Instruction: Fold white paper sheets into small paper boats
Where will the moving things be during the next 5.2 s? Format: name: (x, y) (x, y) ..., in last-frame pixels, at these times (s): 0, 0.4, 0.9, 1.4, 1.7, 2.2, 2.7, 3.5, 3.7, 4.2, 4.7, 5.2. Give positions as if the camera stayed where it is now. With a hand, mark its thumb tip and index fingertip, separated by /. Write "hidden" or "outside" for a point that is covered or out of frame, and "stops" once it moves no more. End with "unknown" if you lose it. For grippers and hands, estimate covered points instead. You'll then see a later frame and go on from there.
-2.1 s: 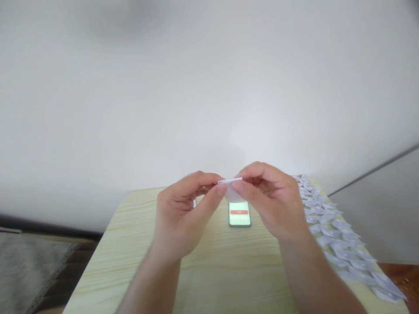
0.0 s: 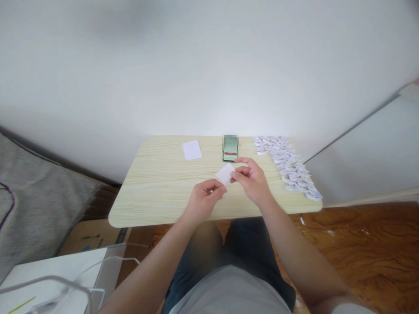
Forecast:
folded white paper: (225, 175) (220, 186) (216, 184) (218, 189) (221, 195) (223, 195) (221, 187) (224, 186) (224, 188) (226, 188) (224, 185) (228, 187)
left hand: (224, 186)/(222, 193) (218, 190)/(216, 174) (215, 191)/(212, 187) (212, 197)/(215, 182) (213, 195)/(215, 189) (217, 197)/(217, 194) (217, 190)/(215, 189) (220, 189)/(218, 188) (221, 189)/(219, 188) (221, 189)/(218, 188) (218, 188)/(218, 185) (224, 188)/(224, 180)
right hand: (232, 173)/(235, 162) (222, 180)/(222, 169) (221, 190)/(221, 184) (225, 192)/(223, 189) (230, 192)/(227, 193) (227, 189)/(224, 191) (225, 193)/(223, 188) (227, 189)/(227, 187) (228, 188)/(227, 186) (230, 185)/(230, 181) (228, 186)/(229, 182) (233, 185)/(229, 186)

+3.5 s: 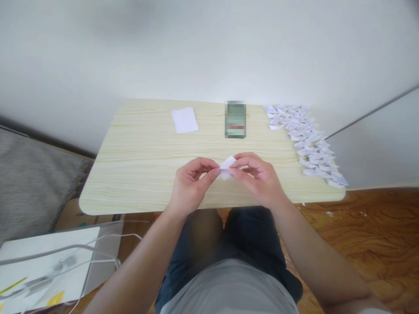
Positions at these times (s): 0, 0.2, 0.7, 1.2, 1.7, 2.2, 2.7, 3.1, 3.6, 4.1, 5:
folded white paper: (227, 167) (227, 170) (230, 171) (226, 166) (232, 169) (231, 178) stops
left hand: (221, 172)/(218, 169) (223, 172)/(220, 170) (222, 172)/(219, 170) (219, 170)/(218, 165) (227, 171)/(227, 159) (223, 179)/(226, 179) (226, 180)/(228, 181) (226, 175)/(226, 177) (226, 174)/(225, 176) (227, 175)/(227, 177) (226, 178)/(226, 180)
right hand: (232, 172)/(231, 169) (233, 170)/(231, 168) (235, 167)/(235, 161) (233, 168)/(234, 162) (240, 167)/(234, 167) (236, 179)/(230, 178) (236, 182)/(235, 181) (235, 175)/(237, 178) stops

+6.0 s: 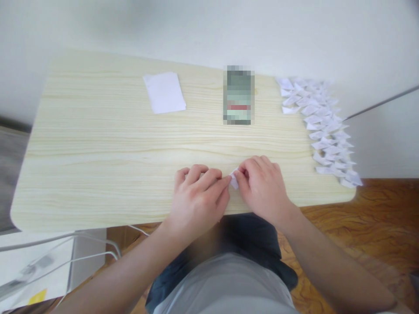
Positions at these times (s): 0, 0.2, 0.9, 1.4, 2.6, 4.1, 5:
folded white paper: (234, 178) (236, 176) (230, 211) (241, 222) (233, 224) (241, 206) (235, 203)
left hand: (223, 188)/(233, 181) (222, 190)/(233, 181) (218, 219)/(226, 217) (229, 219)/(229, 215) (228, 222)/(227, 219) (229, 213)/(230, 206) (231, 207)/(230, 199)
right hand: (238, 172)/(242, 178) (238, 173)/(242, 172) (238, 216)/(228, 215) (245, 219)/(244, 212) (247, 228)/(239, 232) (246, 212)/(244, 214) (238, 204)/(243, 198)

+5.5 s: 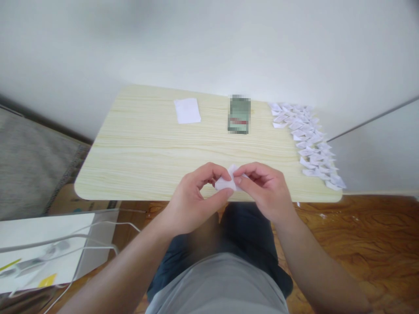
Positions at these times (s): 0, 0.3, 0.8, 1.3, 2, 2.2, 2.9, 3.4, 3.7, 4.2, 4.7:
folded white paper: (230, 181) (232, 180) (229, 177) (227, 174) (226, 175) (227, 175) (227, 176) (224, 194) (223, 204) (227, 194) (227, 196)
left hand: (230, 191)/(230, 182) (229, 189)/(227, 180) (227, 186)/(223, 178) (221, 179)/(225, 179) (221, 176)/(221, 177) (221, 175)/(220, 177) (216, 176)/(224, 174) (213, 206)/(222, 197) (217, 206)/(222, 204) (221, 194)/(219, 193) (217, 193)/(218, 195)
right hand: (236, 180)/(235, 175) (236, 197)/(234, 177) (233, 187)/(231, 178) (233, 182)/(229, 179) (231, 174)/(233, 178) (231, 174)/(236, 178) (236, 175)/(232, 171) (231, 204)/(224, 196) (229, 208)/(225, 205) (229, 194)/(230, 190) (233, 196)/(231, 192)

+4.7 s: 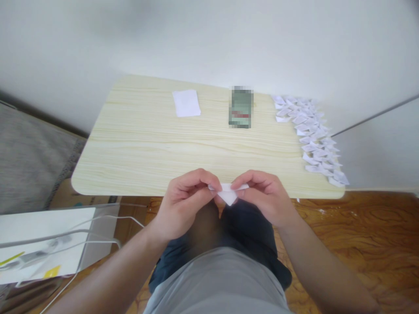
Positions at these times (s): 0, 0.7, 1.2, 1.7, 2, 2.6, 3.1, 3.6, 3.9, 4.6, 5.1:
folded white paper: (228, 193) (232, 150) (278, 8) outside outside outside outside outside outside (265, 9) outside
left hand: (218, 189)/(219, 192) (223, 152)/(224, 139) (270, 3)/(261, 20) outside outside (255, 20)/outside (263, 29)/outside outside outside outside/(254, 11) outside/(257, 2)
right hand: (235, 193)/(232, 188) (250, 152)/(242, 154) outside/(278, 7) outside outside outside outside outside outside (270, 5)/(268, 24) outside/(277, 28)

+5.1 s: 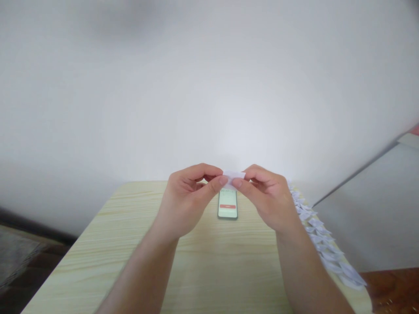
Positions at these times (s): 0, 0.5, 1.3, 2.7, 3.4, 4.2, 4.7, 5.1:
folded white paper: (232, 179) (230, 174) (231, 178) (236, 187) (223, 282) stops
left hand: (229, 180)/(226, 180) (225, 174)/(223, 175) (236, 189)/(231, 196) (230, 185)/(230, 180) (214, 293)/(221, 285) (214, 278)/(212, 283) (215, 276)/(211, 284) (213, 277)/(211, 275)
right hand: (235, 180)/(241, 189) (233, 187)/(236, 179) (240, 178)/(240, 180) (244, 185)/(242, 179) (233, 293)/(226, 289) (226, 274)/(232, 280) (228, 276)/(232, 277) (233, 276)/(230, 276)

